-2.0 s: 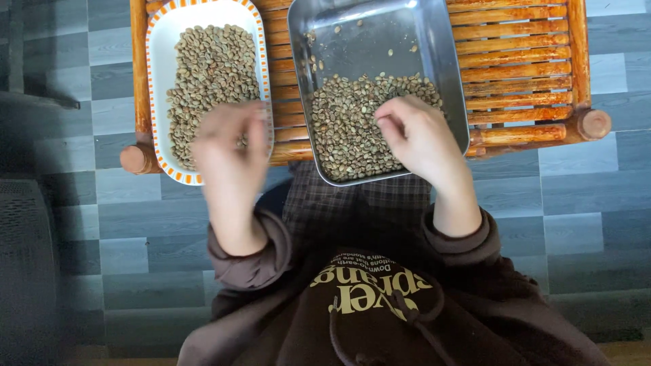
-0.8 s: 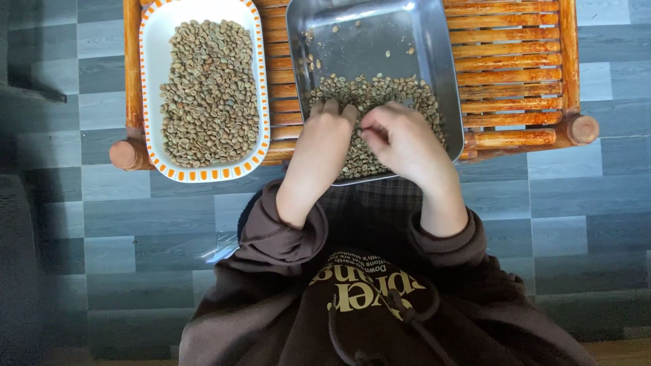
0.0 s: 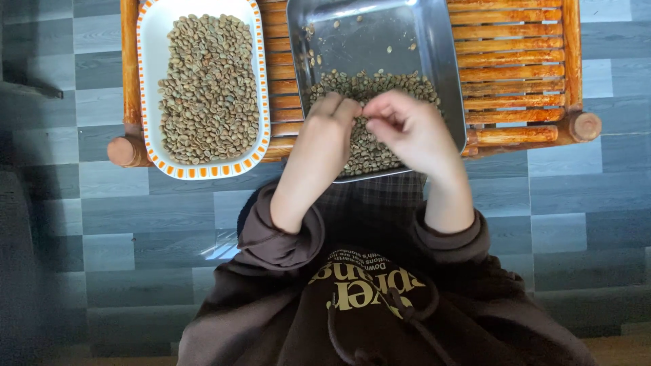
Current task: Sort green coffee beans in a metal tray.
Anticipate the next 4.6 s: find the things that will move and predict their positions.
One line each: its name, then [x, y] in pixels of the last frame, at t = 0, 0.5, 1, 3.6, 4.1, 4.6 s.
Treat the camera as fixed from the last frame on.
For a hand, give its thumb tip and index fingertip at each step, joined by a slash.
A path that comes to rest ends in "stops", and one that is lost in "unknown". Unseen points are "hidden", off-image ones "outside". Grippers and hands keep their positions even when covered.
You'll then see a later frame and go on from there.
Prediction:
left hand: [348, 114]/[359, 113] [358, 120]/[363, 118] [397, 127]/[392, 126] [377, 123]/[378, 114] [363, 123]/[367, 113] [250, 128]/[251, 110]
right hand: [375, 121]/[366, 113] [414, 94]/[381, 92] [430, 101]/[387, 84] unknown

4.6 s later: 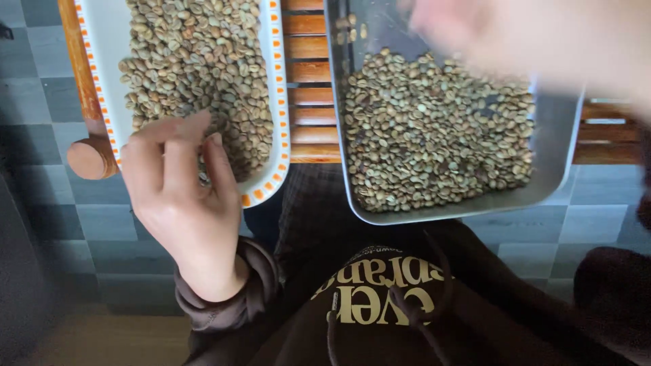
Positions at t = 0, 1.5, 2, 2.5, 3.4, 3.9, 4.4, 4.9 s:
left hand: [216, 141]/[212, 118] [382, 177]/[390, 164] [364, 162]/[365, 146] [346, 170]/[357, 155] [246, 147]/[264, 129] [379, 144]/[387, 117] [376, 132]/[379, 125] [288, 158]/[287, 123]

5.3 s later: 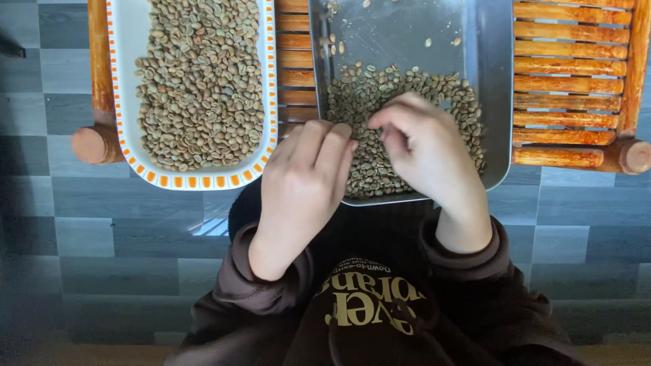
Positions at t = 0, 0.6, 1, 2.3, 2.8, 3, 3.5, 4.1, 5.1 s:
left hand: [348, 142]/[345, 129] [349, 146]/[347, 133] [372, 146]/[378, 120] [377, 167]/[384, 136] [368, 149]/[361, 121] [344, 154]/[336, 147] [346, 171]/[344, 157] [326, 150]/[328, 135] [331, 152]/[332, 129]
right hand: [388, 131]/[373, 126] [380, 134]/[371, 122] [429, 124]/[384, 105] [413, 150]/[373, 118] [404, 140]/[400, 116] [418, 102]/[424, 77] [403, 100]/[387, 52] [436, 150]/[414, 134] [366, 165]/[359, 158]

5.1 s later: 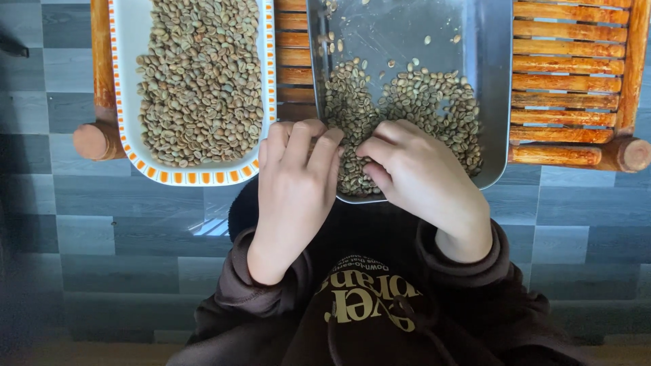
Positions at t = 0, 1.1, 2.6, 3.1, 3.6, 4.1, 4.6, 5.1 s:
left hand: [338, 151]/[340, 128] [347, 149]/[349, 126] [365, 164]/[362, 157] [367, 158]/[366, 164] [345, 154]/[369, 137] [358, 149]/[375, 137] [351, 156]/[379, 142] [339, 151]/[361, 123]
right hand: [371, 165]/[365, 158] [373, 156]/[365, 140] [391, 176]/[383, 158] [413, 143]/[406, 141] [391, 180]/[388, 170] [388, 176]/[385, 165] [379, 173]/[386, 171] [399, 149]/[395, 144]

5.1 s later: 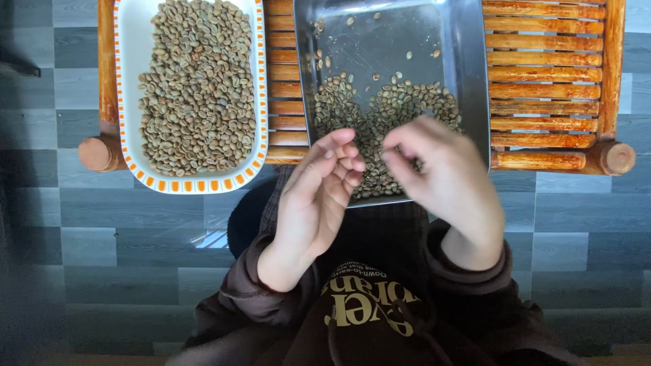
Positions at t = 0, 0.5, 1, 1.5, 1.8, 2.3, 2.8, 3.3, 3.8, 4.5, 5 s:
left hand: [333, 157]/[353, 132] [290, 141]/[307, 140] [230, 114]/[231, 103] [361, 175]/[364, 156] [363, 178]/[368, 173] [249, 136]/[258, 123] [357, 173]/[356, 156] [328, 166]/[340, 154] [310, 149]/[306, 134] [368, 157]/[377, 134] [329, 147]/[340, 128]
right hand: [390, 156]/[386, 151] [391, 151]/[370, 135] [372, 161]/[351, 160] [411, 159]/[401, 147] [406, 160]/[399, 146] [391, 170]/[381, 158] [392, 166]/[389, 162] [384, 163]/[372, 157] [372, 161]/[369, 164] [399, 144]/[394, 143] [405, 153]/[393, 148]

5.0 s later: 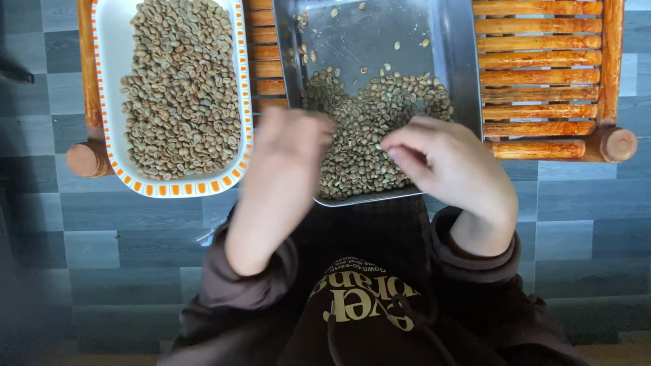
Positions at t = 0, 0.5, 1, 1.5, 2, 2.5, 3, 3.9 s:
left hand: [316, 146]/[325, 126] [256, 133]/[243, 116] [357, 156]/[358, 147] [367, 158]/[370, 151] [209, 139]/[208, 117] [358, 154]/[353, 137] [355, 157]/[357, 150] [338, 154]/[333, 138]
right hand: [395, 149]/[384, 145] [379, 167]/[370, 161] [402, 138]/[405, 137] [416, 132]/[407, 134] [378, 160]/[374, 151] [385, 154]/[382, 151] [391, 143]/[388, 137] [375, 162]/[373, 156]

